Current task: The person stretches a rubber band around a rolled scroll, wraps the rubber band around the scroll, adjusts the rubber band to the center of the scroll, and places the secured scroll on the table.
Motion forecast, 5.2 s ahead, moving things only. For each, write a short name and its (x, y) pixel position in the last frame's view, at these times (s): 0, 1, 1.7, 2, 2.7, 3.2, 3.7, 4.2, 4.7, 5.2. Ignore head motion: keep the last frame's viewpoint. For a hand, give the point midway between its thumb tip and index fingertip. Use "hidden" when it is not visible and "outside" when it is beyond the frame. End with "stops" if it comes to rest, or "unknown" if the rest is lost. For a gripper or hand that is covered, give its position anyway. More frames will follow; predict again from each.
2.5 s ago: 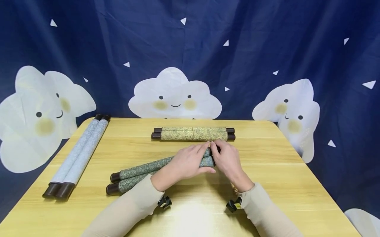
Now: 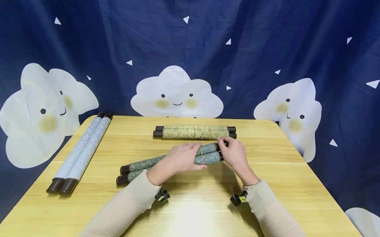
green patterned scroll: (174, 164) (172, 165) (170, 164) (171, 164) (176, 161) (172, 162) (178, 159) (178, 159) (176, 158) (180, 158)
tan rubber band: (201, 155) (198, 157) (195, 159) (195, 158) (195, 155) (193, 157) (195, 153) stops
left hand: (202, 156) (201, 157) (201, 157) (200, 157) (196, 157) (199, 156) (195, 155) (196, 154) (196, 155) (193, 155)

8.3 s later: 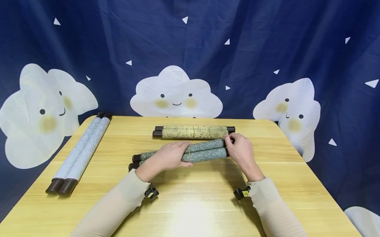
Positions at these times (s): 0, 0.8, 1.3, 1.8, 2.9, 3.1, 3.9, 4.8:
green patterned scroll: (182, 155) (181, 154) (183, 154) (183, 153) (185, 152) (186, 152) (191, 146) (194, 144)
tan rubber band: (189, 152) (187, 154) (188, 153) (186, 153) (188, 151) (188, 151) (194, 146) (198, 144)
left hand: (190, 154) (193, 151) (189, 153) (189, 153) (186, 153) (186, 153) (192, 147) (197, 146)

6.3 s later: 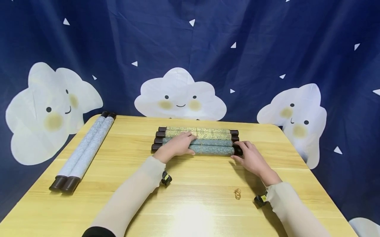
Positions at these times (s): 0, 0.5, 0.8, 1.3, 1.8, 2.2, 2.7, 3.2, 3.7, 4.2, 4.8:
tan rubber band: (237, 194) (237, 194) (237, 194) (237, 194) (233, 192) (225, 176) (211, 162) (203, 162) (196, 167) (196, 167) (197, 161)
left hand: (195, 146) (183, 146) (179, 149) (177, 153) (179, 158) (187, 161) (193, 163) (197, 167) (196, 171) (193, 171) (190, 164)
right hand: (233, 149) (232, 165) (230, 176) (230, 187) (232, 191) (224, 176) (209, 160) (201, 162) (195, 166) (194, 166) (201, 158)

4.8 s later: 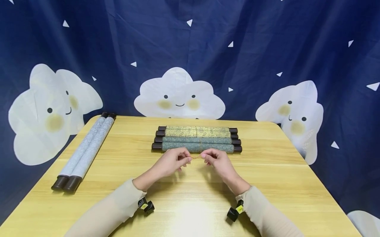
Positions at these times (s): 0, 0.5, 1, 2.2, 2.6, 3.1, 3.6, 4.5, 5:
tan rubber band: (197, 159) (198, 155) (198, 161) (194, 161) (195, 158) (193, 162) (191, 162) (198, 149) (190, 155)
left hand: (190, 161) (191, 164) (194, 164) (193, 161) (190, 156) (191, 158) (193, 159) (185, 155) (184, 149)
right hand: (201, 156) (204, 151) (199, 155) (196, 160) (198, 160) (193, 164) (192, 163) (207, 149) (197, 161)

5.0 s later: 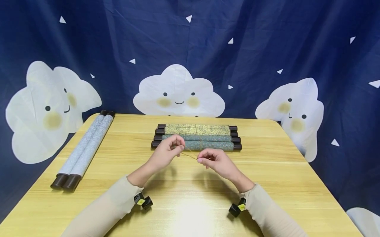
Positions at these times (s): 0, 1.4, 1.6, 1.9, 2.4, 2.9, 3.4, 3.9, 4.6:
tan rubber band: (190, 153) (204, 146) (205, 146) (206, 143) (211, 149) (214, 148) stops
left hand: (183, 148) (193, 149) (192, 149) (193, 146) (185, 143) (157, 134) (129, 129) (110, 126) (96, 132)
right hand: (197, 160) (213, 142) (215, 141) (215, 140) (216, 140) (216, 141) (218, 140) (218, 141) (218, 143)

